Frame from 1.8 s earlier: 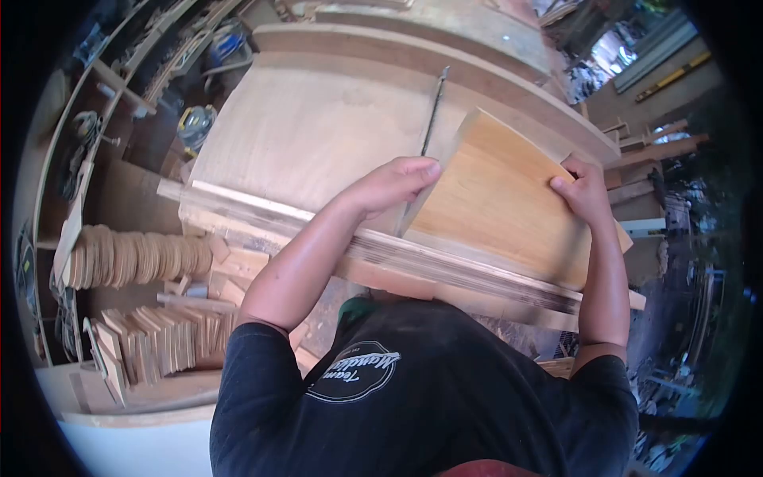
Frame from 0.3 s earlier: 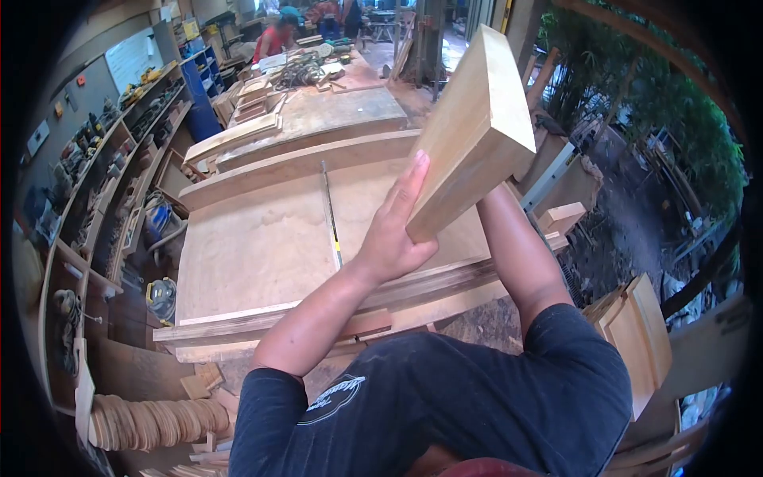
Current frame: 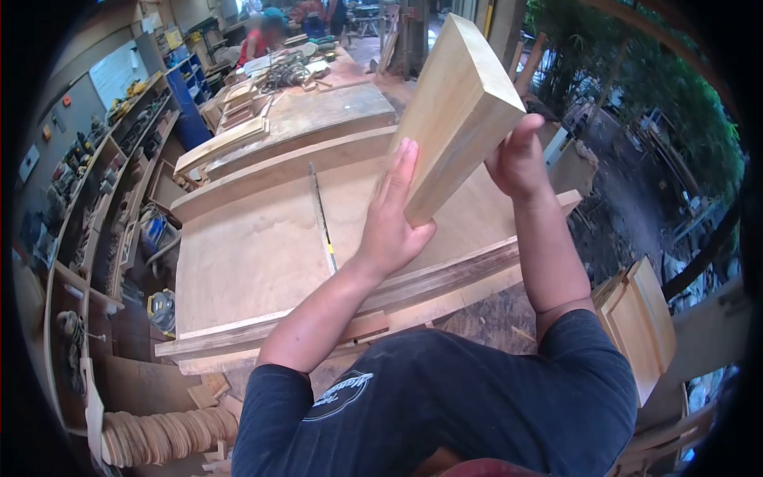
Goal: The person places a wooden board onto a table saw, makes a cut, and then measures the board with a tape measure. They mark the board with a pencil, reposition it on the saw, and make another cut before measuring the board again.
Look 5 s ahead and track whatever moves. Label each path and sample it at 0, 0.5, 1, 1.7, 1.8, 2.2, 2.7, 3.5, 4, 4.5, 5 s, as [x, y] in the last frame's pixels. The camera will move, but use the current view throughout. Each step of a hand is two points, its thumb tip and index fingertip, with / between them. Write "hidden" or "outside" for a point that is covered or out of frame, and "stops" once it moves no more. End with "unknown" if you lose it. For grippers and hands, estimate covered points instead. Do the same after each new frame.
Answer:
wide wooden board: [451, 119] [455, 140] [454, 149] [400, 244] [402, 244] [423, 238] [444, 233] [442, 230] [444, 229] [434, 225] [434, 214]
left hand: [425, 216]/[413, 141] [423, 191]/[406, 143] [368, 173]/[367, 154] [383, 208]/[360, 199] [386, 213]/[368, 207] [384, 221]/[375, 215] [407, 214]/[397, 208] [411, 211]/[401, 207] [419, 208]/[402, 208] [404, 199]/[382, 199] [406, 194]/[378, 188]
right hand: [540, 111]/[478, 64] [561, 102]/[512, 67] [589, 134]/[536, 84] [466, 193]/[468, 195] [468, 206]/[476, 206] [436, 249]/[444, 233] [452, 252]/[460, 232] [453, 242]/[463, 230] [456, 242]/[464, 229] [455, 245]/[456, 226] [457, 248]/[457, 227]

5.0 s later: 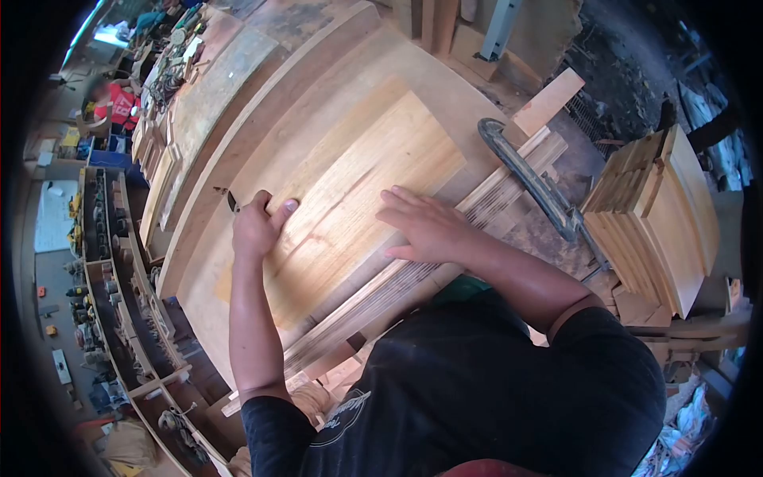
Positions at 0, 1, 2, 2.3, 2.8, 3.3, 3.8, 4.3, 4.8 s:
wide wooden board: [346, 205] [332, 210] [334, 246] [329, 248] [331, 250] [349, 237] [351, 221] [352, 235] [329, 244]
left hand: [297, 200]/[269, 202] [302, 266]/[272, 250] [264, 321]/[257, 301] [275, 312]/[261, 294] [278, 313]/[268, 296] [288, 313]/[274, 294] [288, 312]/[273, 292] [286, 311]/[273, 294] [282, 312]/[273, 295]
right hand: [391, 249]/[383, 210] [389, 240]/[384, 180] [386, 223]/[391, 205] [334, 203]/[319, 170] [359, 192]/[333, 165] [345, 195]/[346, 160] [349, 192]/[348, 156] [349, 188]/[344, 155] [329, 226]/[315, 189]

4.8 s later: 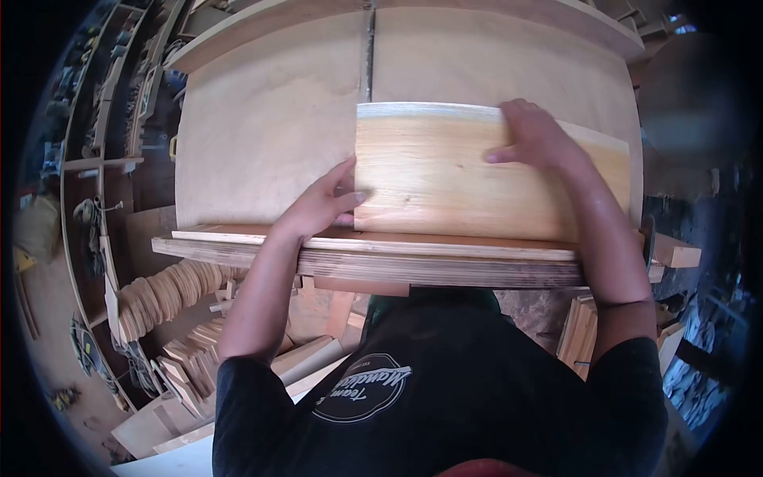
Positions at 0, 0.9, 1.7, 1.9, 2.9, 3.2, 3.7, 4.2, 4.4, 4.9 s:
wide wooden board: [489, 173] [454, 165] [425, 172] [420, 168] [516, 180] [496, 181] [497, 184] [535, 177] [512, 176] [471, 163]
left hand: [362, 190]/[354, 158] [326, 204]/[334, 165] [329, 210]/[357, 183] [323, 221]/[353, 214] [375, 218]/[362, 209] [369, 212]/[358, 198] [350, 227]/[348, 225] [403, 235]/[395, 224] [399, 236]/[394, 225] [393, 235]/[378, 230]
right hand: [497, 155]/[510, 112] [471, 159]/[487, 106] [477, 156]/[488, 101] [475, 157]/[488, 102] [484, 158]/[497, 116] [496, 142]/[494, 109] [487, 149]/[497, 106] [486, 144]/[500, 105] [484, 149]/[497, 111] [482, 147]/[494, 102]

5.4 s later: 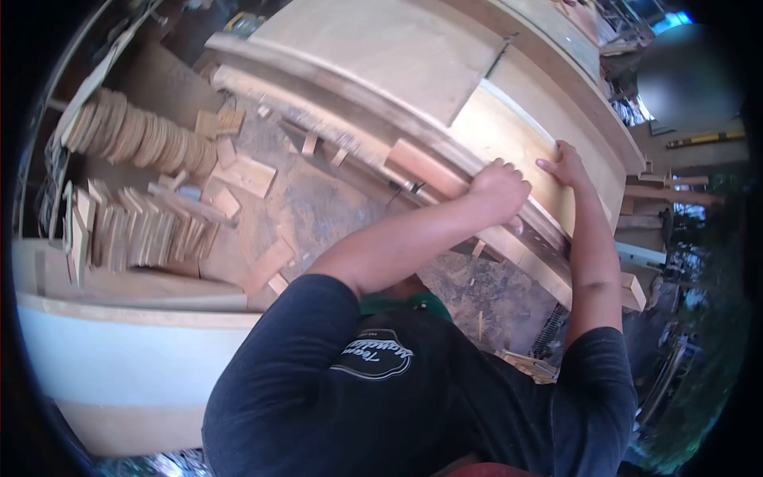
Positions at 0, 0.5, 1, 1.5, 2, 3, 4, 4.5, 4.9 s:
wide wooden board: [513, 143] [518, 137] [514, 155] [540, 173] [565, 199] [559, 201] [581, 244] stops
plywood crosscut sled: [459, 101] [459, 101] [459, 101] [459, 101] [525, 134] [518, 126] [529, 149] [531, 139] [535, 132]
left hand: [520, 227]/[514, 191] [519, 242]/[511, 218] [392, 150]/[387, 145] [406, 222]/[403, 216] [560, 213]/[550, 217] [554, 205]/[542, 205] [565, 194]/[546, 189] [566, 189]/[549, 184] [572, 183]/[556, 176]
right hand: [537, 161]/[556, 140] [544, 164]/[558, 143] [540, 166]/[557, 148] [538, 170]/[561, 150] [538, 171]/[561, 154] [538, 173]/[563, 154] [536, 250]/[556, 216] [542, 240]/[558, 211] [545, 231]/[560, 206]

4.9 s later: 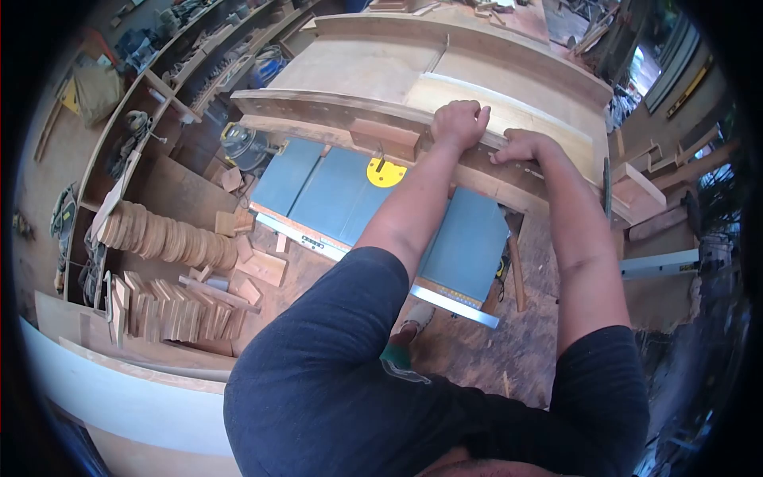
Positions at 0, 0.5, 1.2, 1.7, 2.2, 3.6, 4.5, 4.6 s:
plywood crosscut sled: [447, 95] [438, 93] [434, 99] [437, 114] [432, 120] [401, 188] [424, 180] [424, 180]
left hand: [487, 105]/[476, 112] [488, 116]/[478, 119] [302, 240]/[317, 233] [498, 176]/[497, 169] [503, 159]/[490, 161] [352, 211]/[325, 218] [347, 222]/[335, 219] [348, 220]/[336, 217]
right hand: [496, 160]/[508, 141] [497, 164]/[508, 144] [495, 182]/[507, 157] [492, 182]/[501, 162] [490, 197]/[491, 184] [446, 327]/[467, 286] stops

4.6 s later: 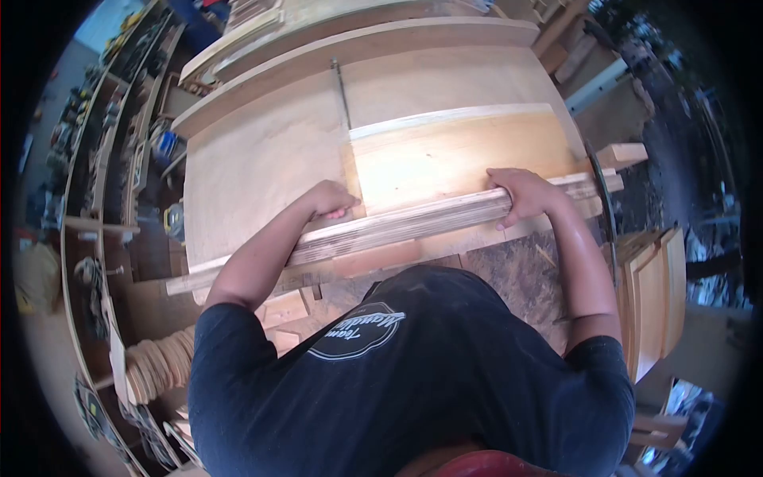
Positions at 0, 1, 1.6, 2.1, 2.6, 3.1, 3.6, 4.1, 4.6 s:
thin wooden offcut: [352, 175] [224, 221] stops
black and yellow tape measure: hidden hidden hidden hidden [569, 303] [577, 145] [571, 105] [583, 117] [575, 119]
left hand: [358, 200]/[346, 205] [399, 206]/[381, 206] [492, 195]/[471, 191] [488, 190]/[468, 185] [527, 233]/[522, 224] [359, 134]/[344, 137] [349, 128]/[339, 140] [337, 141]/[331, 155] [338, 139]/[336, 156]
right hand: [501, 224]/[495, 188] [500, 191]/[509, 184] [489, 181]/[499, 174] [495, 176]/[506, 168] [569, 320]/[575, 276] [578, 162]/[551, 115] [581, 122]/[556, 105] [592, 129]/[574, 113] [585, 125]/[567, 105]

